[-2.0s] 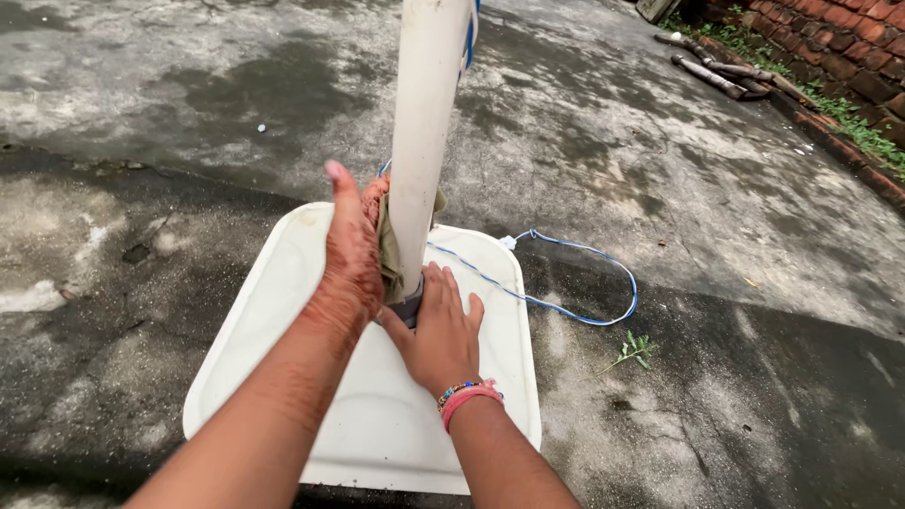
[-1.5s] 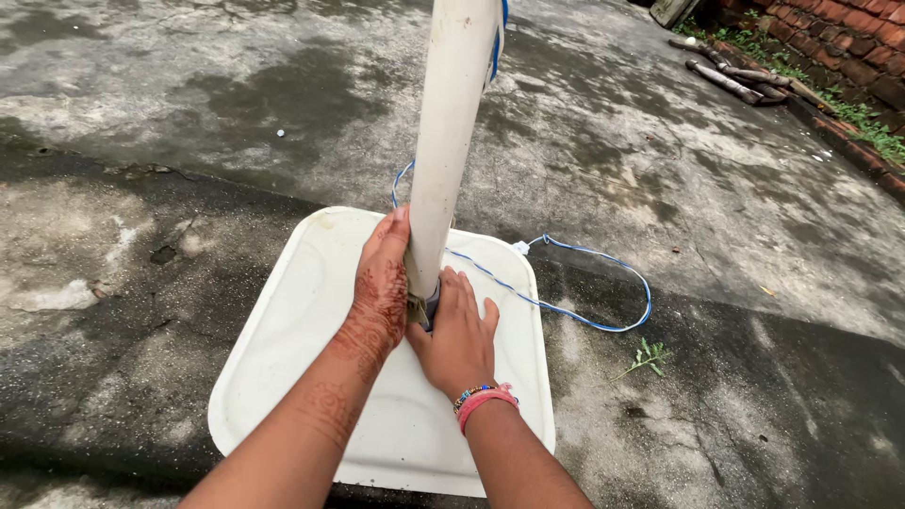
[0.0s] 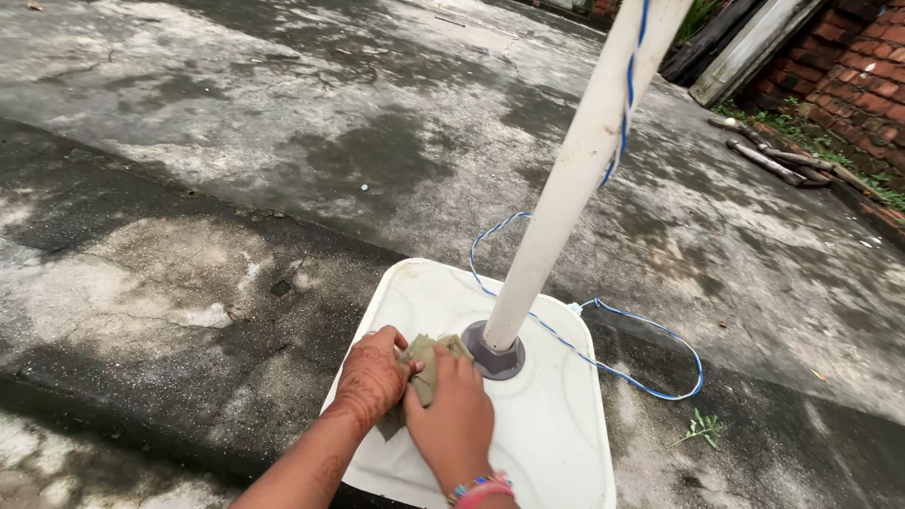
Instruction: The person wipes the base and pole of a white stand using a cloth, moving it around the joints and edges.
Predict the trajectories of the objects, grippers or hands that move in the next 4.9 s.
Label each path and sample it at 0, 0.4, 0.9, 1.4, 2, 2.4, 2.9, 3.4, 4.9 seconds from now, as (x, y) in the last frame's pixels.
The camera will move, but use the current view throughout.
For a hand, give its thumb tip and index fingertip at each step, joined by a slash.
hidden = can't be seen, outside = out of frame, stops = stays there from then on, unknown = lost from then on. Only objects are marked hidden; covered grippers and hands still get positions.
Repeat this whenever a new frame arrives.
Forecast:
olive green cloth: (423, 368) (418, 386) (423, 369) (420, 342) (401, 304) (383, 355) (419, 349) (425, 288) (414, 274)
left hand: (419, 367)/(400, 350) (423, 367)/(412, 369) (380, 353)/(372, 334) (414, 378)/(418, 326) (392, 327)/(393, 290) (372, 387)/(371, 337) (407, 370)/(410, 328) (409, 315)/(414, 277) (407, 306)/(419, 285)
right hand: (412, 388)/(437, 346) (421, 384)/(435, 371) (502, 408)/(514, 387) (402, 371)/(419, 323) (385, 317)/(411, 290) (359, 382)/(389, 339) (408, 368)/(428, 334) (414, 303)/(428, 285) (414, 301)/(432, 278)

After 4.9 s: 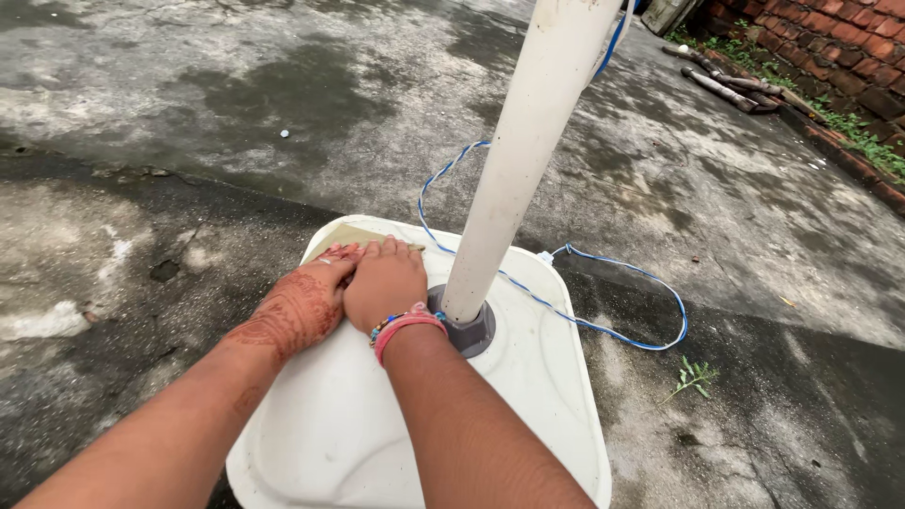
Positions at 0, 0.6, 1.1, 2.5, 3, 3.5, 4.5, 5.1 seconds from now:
olive green cloth: (353, 239) (325, 310) (329, 247) (325, 250) (342, 218) (327, 285) (332, 232) (329, 298)
left hand: (348, 280)/(362, 252) (301, 375)/(322, 335) (320, 291)/(339, 262) (328, 298)/(336, 261) (338, 259)/(350, 229) (325, 338)/(347, 294) (348, 268)/(356, 238) (340, 353)/(350, 312)
right hand: (356, 273)/(377, 242) (329, 369)/(347, 308) (334, 290)/(353, 246) (340, 281)/(349, 252) (360, 240)/(368, 219) (349, 321)/(362, 284) (353, 256)/(369, 231) (349, 350)/(367, 301)

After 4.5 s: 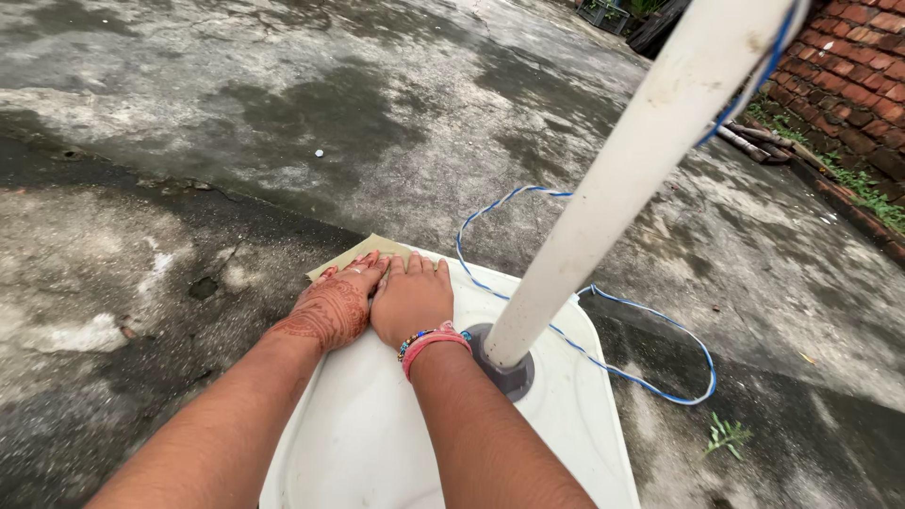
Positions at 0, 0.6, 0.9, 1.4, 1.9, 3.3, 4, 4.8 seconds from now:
olive green cloth: (365, 253) (360, 321) (379, 263) (370, 262) (358, 322) (323, 365) (344, 285) (307, 327)
left hand: (377, 290)/(386, 260) (364, 376)/(376, 334) (384, 300)/(396, 276) (379, 301)/(384, 272) (363, 377)/(372, 339) (335, 425)/(325, 378) (363, 316)/(356, 300) (326, 355)/(333, 325)
right hand: (384, 280)/(400, 255) (377, 375)/(397, 327) (393, 304)/(414, 271) (387, 300)/(402, 271) (374, 370)/(393, 323) (343, 432)/(351, 372) (365, 319)/(368, 284) (361, 338)/(359, 297)

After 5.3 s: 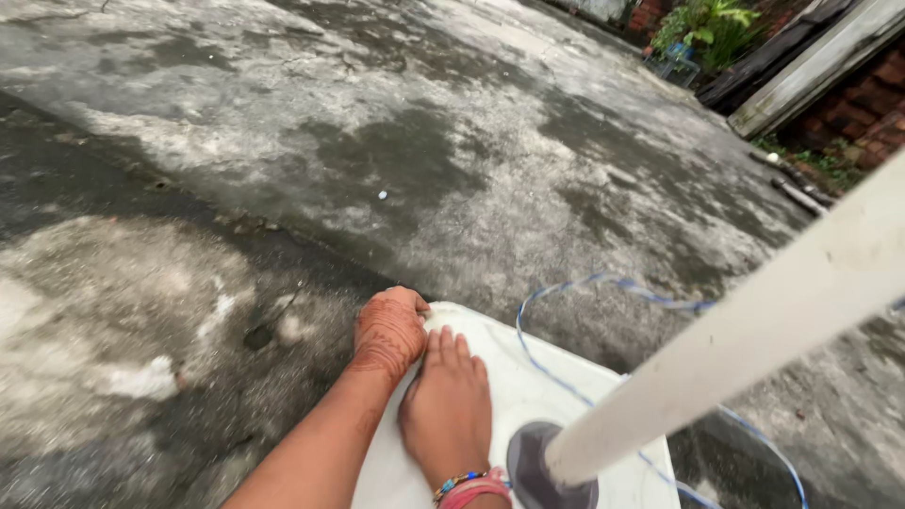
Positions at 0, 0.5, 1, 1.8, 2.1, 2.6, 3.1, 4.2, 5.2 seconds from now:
olive green cloth: (423, 312) (423, 307) (423, 310) (458, 295) (428, 308) (434, 310) (433, 317) (443, 317) (456, 306)
left hand: (421, 316)/(427, 307) (410, 323)/(433, 319) (414, 323)/(443, 318) (457, 309)/(454, 302) (427, 320)/(428, 311) (414, 332)/(441, 319) (415, 331)/(439, 319) (427, 321)/(450, 313) (447, 328)/(462, 328)
right hand: (426, 375)/(438, 328) (448, 341)/(450, 307) (466, 362)/(473, 286) (460, 349)/(475, 309) (460, 353)/(472, 310) (455, 348)/(477, 297) (455, 353)/(482, 298) (454, 358)/(477, 295) (442, 340)/(491, 304)

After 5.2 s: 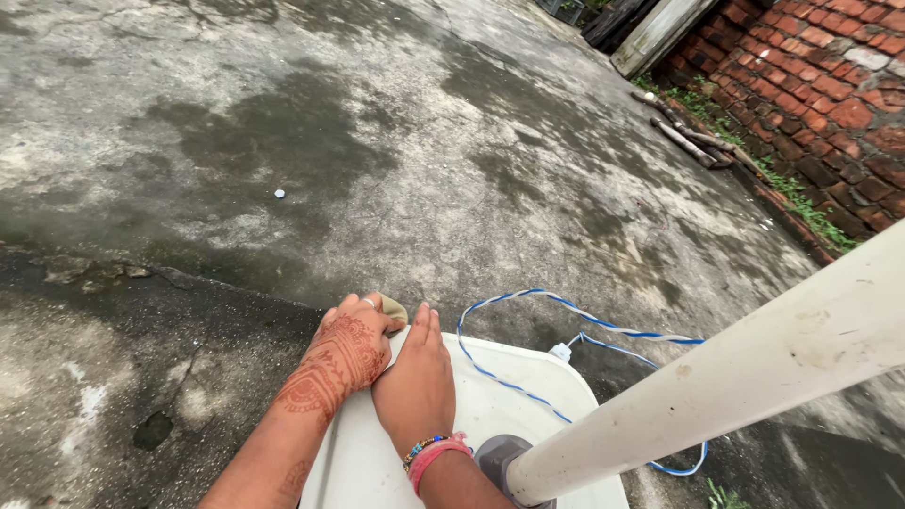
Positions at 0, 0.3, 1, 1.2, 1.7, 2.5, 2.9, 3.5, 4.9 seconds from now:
olive green cloth: (390, 311) (363, 315) (398, 299) (391, 299) (339, 324) (426, 316) (386, 310) (311, 361) (303, 452)
left hand: (384, 338)/(400, 333) (363, 342)/(374, 333) (393, 326)/(403, 309) (379, 333)/(398, 311) (337, 365)/(360, 338) (423, 329)/(424, 326) (388, 328)/(390, 318) (318, 407)/(334, 374) (317, 485)/(324, 453)
right hand: (381, 356)/(429, 307) (398, 366)/(427, 303) (402, 361)/(427, 285) (405, 362)/(422, 280) (403, 366)/(424, 278) (375, 355)/(426, 277) (392, 354)/(432, 278) (398, 359)/(421, 290) outside/(381, 417)

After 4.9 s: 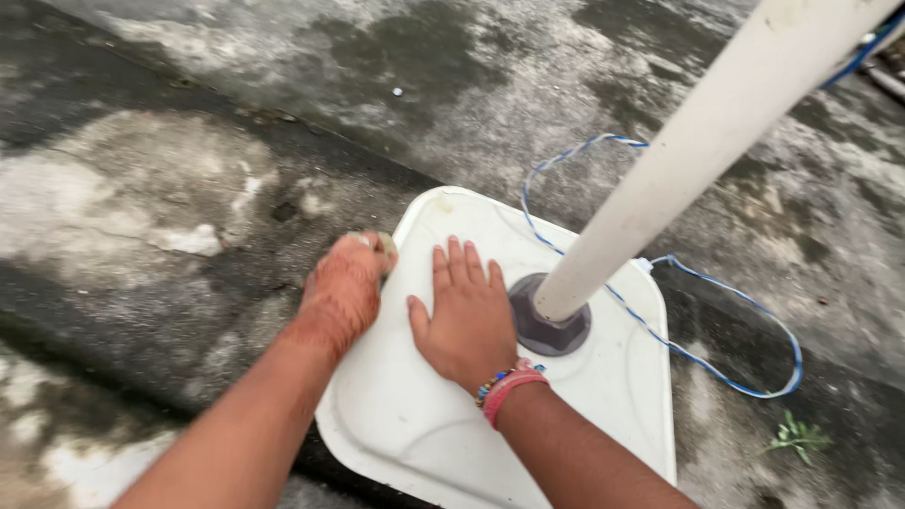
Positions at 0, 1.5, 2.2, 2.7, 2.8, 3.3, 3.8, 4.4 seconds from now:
olive green cloth: (383, 249) (389, 268) (357, 299) (384, 297) (390, 276) (387, 321) (340, 370) (327, 363)
left hand: (389, 271)/(398, 259) (371, 280)/(396, 262) (347, 324)/(377, 304) (399, 371)/(402, 315) (409, 330)/(416, 274) (391, 420)/(407, 342) (340, 416)/(357, 360) (305, 423)/(326, 343)
right hand: (415, 300)/(442, 247) (417, 331)/(433, 286) (434, 333)/(432, 294) (467, 311)/(460, 279) (469, 312)/(462, 277) (472, 308)/(459, 277) (458, 312)/(442, 291) (434, 321)/(425, 306)

